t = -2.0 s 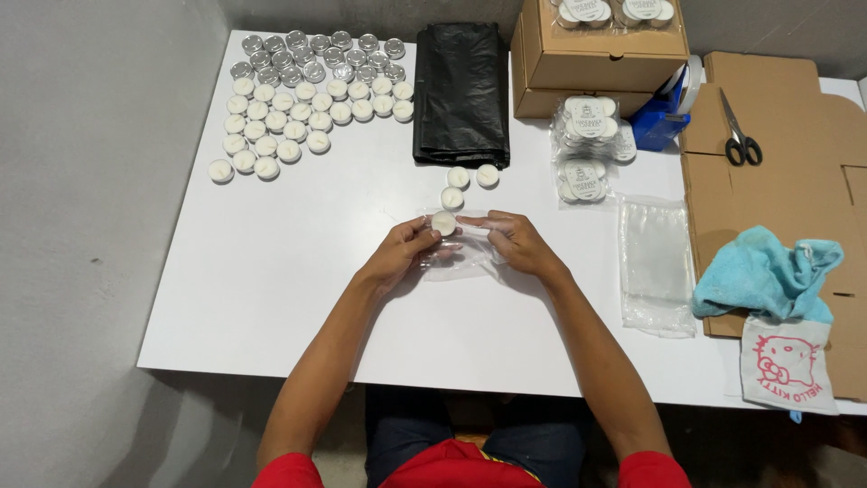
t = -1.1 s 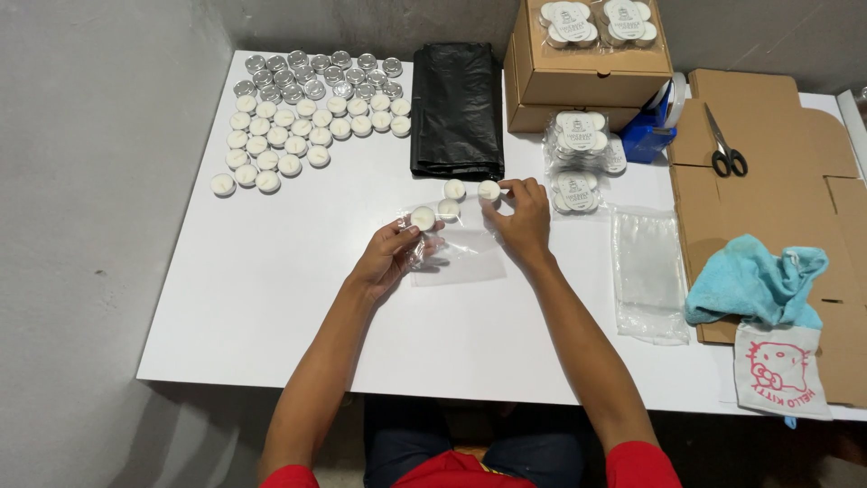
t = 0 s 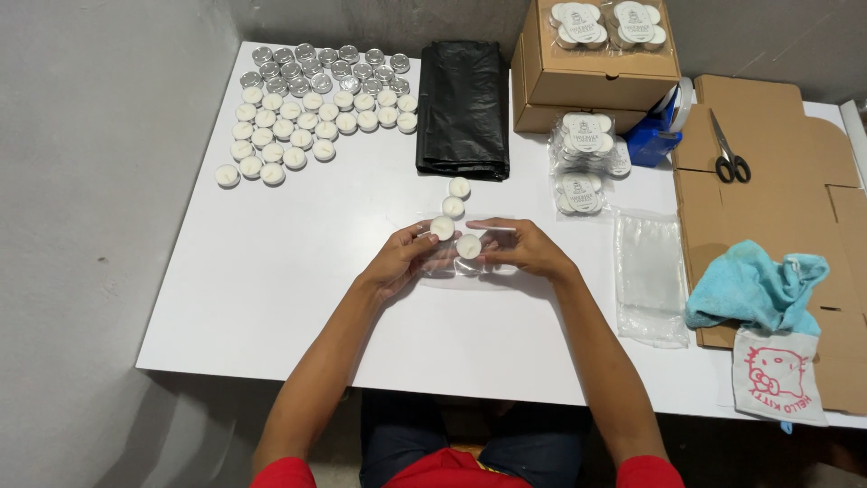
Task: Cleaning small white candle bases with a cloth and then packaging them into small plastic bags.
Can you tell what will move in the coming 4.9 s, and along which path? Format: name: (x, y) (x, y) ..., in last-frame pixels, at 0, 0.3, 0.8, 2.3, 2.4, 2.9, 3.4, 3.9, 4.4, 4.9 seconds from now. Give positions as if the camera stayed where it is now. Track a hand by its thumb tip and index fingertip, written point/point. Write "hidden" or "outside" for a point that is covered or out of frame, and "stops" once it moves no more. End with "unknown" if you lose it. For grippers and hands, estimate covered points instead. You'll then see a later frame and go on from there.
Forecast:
clear plastic bag: (465, 251) (466, 249) (469, 253) (453, 227) (458, 232) (465, 239) (473, 248) (472, 250) (459, 239) (445, 225)
white tealight candle: (442, 228) (442, 227) (445, 230) (415, 210) (422, 212) (433, 219) (446, 231) (445, 232) (422, 217) (407, 208)
white tealight candle: (469, 247) (458, 245) (448, 256) (423, 233) (428, 236) (435, 247) (447, 257) (447, 257) (429, 241) (415, 232)
white tealight candle: (452, 207) (452, 207) (452, 207) (514, 187) (518, 186) (494, 214) (473, 234) (471, 233) (447, 215) (431, 205)
left hand: (437, 237)/(449, 222) (437, 237)/(446, 221) (441, 235)/(452, 223) (401, 208)/(421, 198) (408, 212)/(429, 202) (423, 219)/(441, 208) (440, 234)/(454, 220) (440, 234)/(452, 223) (420, 219)/(433, 202) (395, 203)/(418, 193)
right hand: (480, 264)/(468, 226) (483, 247)/(475, 240) (487, 238)/(465, 242) (507, 200)/(523, 179) (510, 201)/(527, 176) (494, 232)/(498, 201) (480, 249)/(485, 240) (476, 252)/(482, 238) (506, 201)/(503, 198) (460, 200)/(476, 188)

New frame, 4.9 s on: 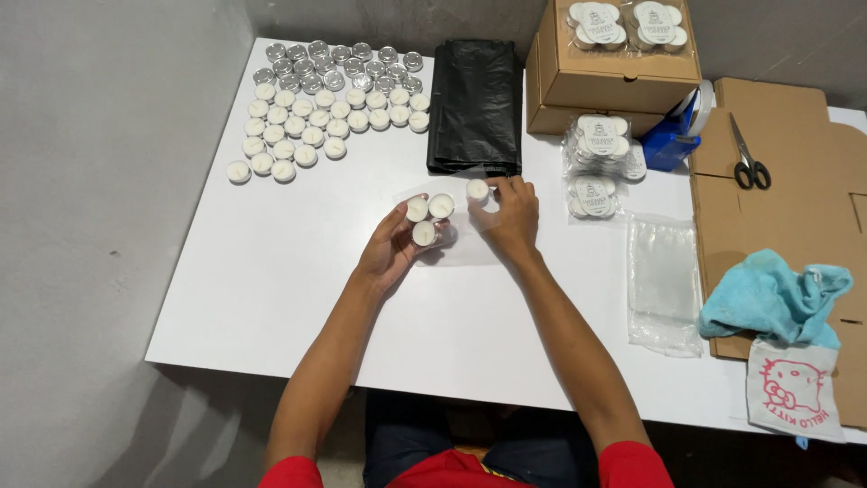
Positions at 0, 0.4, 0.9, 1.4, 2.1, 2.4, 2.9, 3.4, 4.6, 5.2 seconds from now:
clear plastic bag: (454, 226) (455, 229) (464, 233) (462, 233) (461, 224) (478, 222) (517, 231) stops
white tealight candle: (416, 209) (420, 210) (433, 220) (431, 221) (431, 224) (453, 236) (501, 248) (504, 253) (498, 254) (497, 255)
white tealight candle: (424, 233) (427, 236) (436, 246) (437, 245) (445, 245) (473, 251) (526, 251) (528, 254) stops
white tealight candle: (440, 206) (444, 209) (459, 221) (455, 219) (453, 211) (470, 218) (507, 228) (507, 232) stops
white tealight candle: (477, 190) (499, 198) (483, 238) (474, 237) (466, 235) (490, 236) (534, 230) (537, 232) (531, 237) (530, 236)
left hand: (404, 203)/(427, 194) (404, 205)/(430, 198) (419, 218)/(441, 209) (422, 220)/(441, 208) (428, 225)/(438, 208) (447, 231)/(454, 211) (495, 222)/(496, 211) (499, 219)/(510, 203) (487, 219)/(506, 214) (489, 221)/(508, 214)
right hand: (470, 201)/(487, 190) (503, 217)/(503, 184) (501, 250)/(479, 222) (503, 231)/(490, 229) (511, 224)/(511, 200) (505, 227)/(493, 222) (538, 217)/(528, 211) (542, 214)/(532, 220) (644, 186)/(650, 180) (653, 173)/(654, 170)

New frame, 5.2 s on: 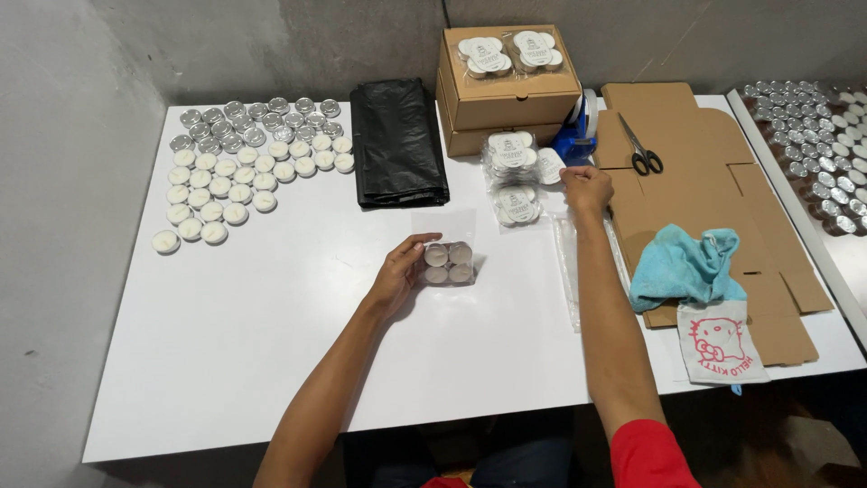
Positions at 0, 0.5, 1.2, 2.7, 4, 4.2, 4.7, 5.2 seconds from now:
round printed paper label: (549, 165) (559, 169) (467, 179) (445, 250) (446, 268) (446, 269) (447, 265) (451, 262)
right hand: (564, 175)/(565, 172) (575, 172)/(575, 173) (473, 183)/(471, 151) (458, 231)/(450, 226) (453, 251)/(456, 255) (448, 251)/(459, 256) (485, 199)/(490, 197) (467, 244)/(460, 239)

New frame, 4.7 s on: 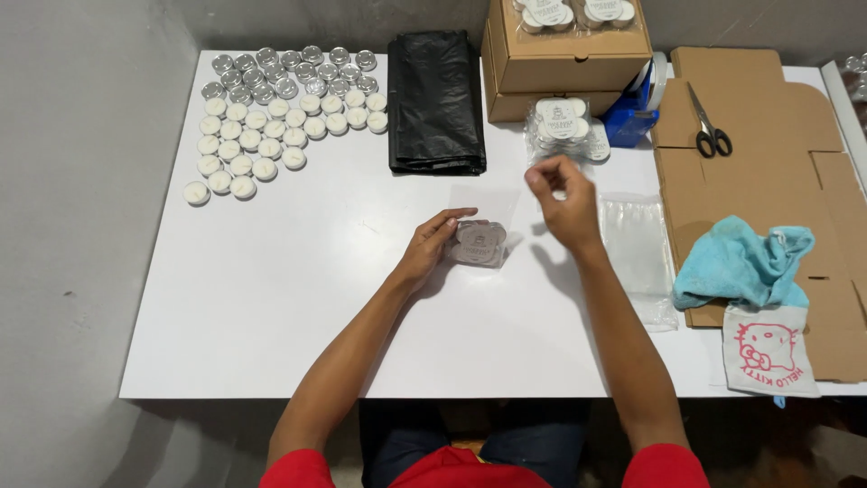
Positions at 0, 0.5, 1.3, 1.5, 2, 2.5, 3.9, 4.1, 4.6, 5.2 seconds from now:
left hand: (455, 218)/(480, 209) (464, 225)/(474, 220) (455, 230)/(461, 231) (454, 226)/(457, 219) (457, 227)/(460, 219) (451, 228)/(457, 237) (449, 236)/(453, 247) (452, 241)/(446, 212) (474, 245)/(469, 240) (472, 241)/(469, 227)
right hand: (527, 173)/(532, 172) (502, 221)/(495, 215) (508, 222)/(511, 231) (510, 220)/(510, 227) (512, 221)/(509, 219) (511, 226)/(515, 240) (492, 253)/(496, 240) (491, 255)/(496, 241) (485, 251)/(489, 237) (484, 244)/(490, 225)

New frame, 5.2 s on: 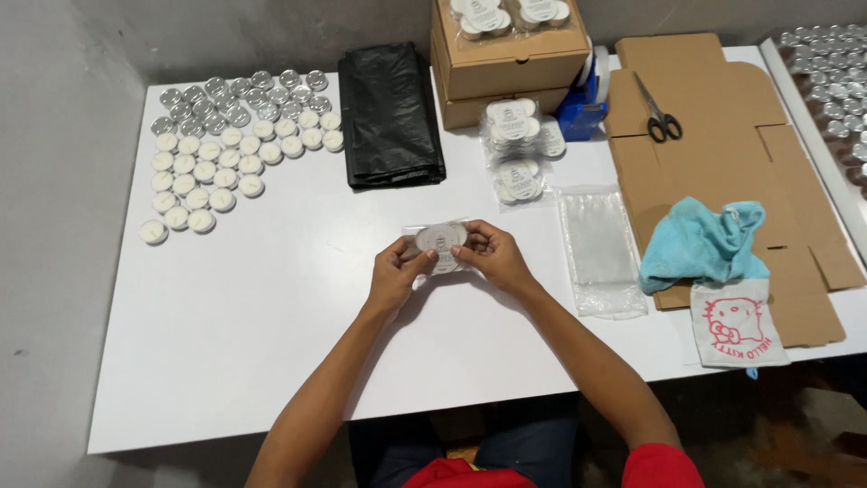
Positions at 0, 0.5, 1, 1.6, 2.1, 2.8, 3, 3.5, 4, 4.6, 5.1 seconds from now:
clear plastic bag: (442, 247) (440, 246) (442, 246) (439, 244) (439, 245) (438, 247) (437, 246) (437, 245) (456, 257) (457, 271) (455, 276)
piece of clear tape: hidden hidden hidden hidden (594, 107) (590, 111) (590, 110) (585, 114) (543, 158) (460, 248) (456, 258)
left hand: (437, 252)/(433, 238) (430, 252)/(427, 243) (429, 251)/(425, 244) (429, 250)/(425, 241) (429, 251)/(425, 239) (426, 253)/(420, 242) (426, 253)/(420, 242) (426, 253)/(421, 243) (442, 264)/(448, 251) (449, 275)/(463, 267) (455, 279)/(470, 275)
right hand: (449, 254)/(454, 234) (604, 115)/(603, 112) (589, 94)/(601, 96) (599, 107)/(602, 113) (597, 113)/(590, 120) (593, 114)/(586, 118) (593, 114)/(583, 118) (583, 117)/(580, 120) (567, 154)/(543, 148) (490, 240)/(457, 248) (466, 265)/(451, 260)

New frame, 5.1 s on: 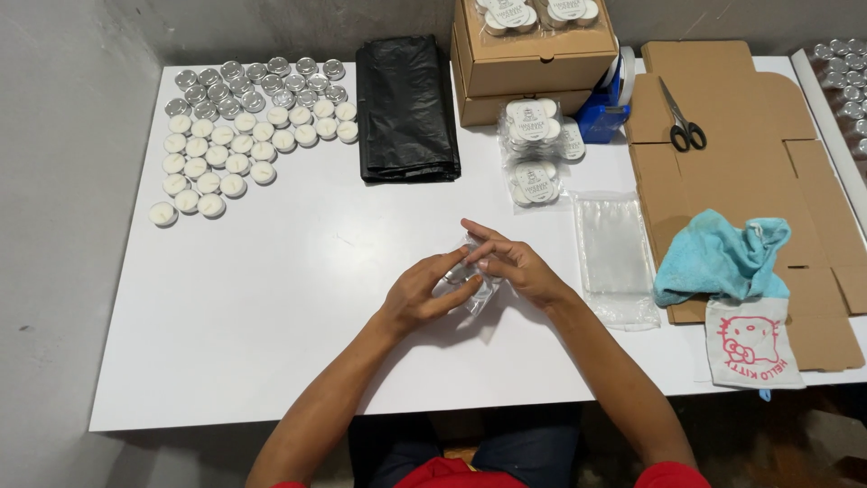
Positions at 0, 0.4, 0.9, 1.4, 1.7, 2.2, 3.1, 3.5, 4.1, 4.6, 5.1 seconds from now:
clear plastic bag: (467, 279) (470, 279) (476, 282) (477, 280) (473, 280) (468, 259) (476, 251) (540, 187) (536, 179) (545, 183) (545, 183)
round printed paper label: hidden hidden hidden hidden hidden (472, 256) (475, 249) (541, 184) (537, 175) (546, 180) (546, 180)
left hand: (468, 282)/(483, 280) (468, 292)/(485, 287) (471, 287)/(485, 286) (469, 288)/(485, 286) (459, 281)/(475, 275) (462, 269)/(457, 255) (447, 248)/(448, 241) (448, 252)/(457, 251) stops
right hand: (479, 269)/(464, 262) (475, 278)/(465, 264) (474, 279)/(468, 259) (477, 275)/(478, 239) (494, 285)/(463, 262) (472, 267)/(473, 245) (490, 244)/(491, 222) (563, 184)/(573, 171) (510, 200)/(533, 180) (544, 225)/(568, 206) (761, 260)/(790, 260)

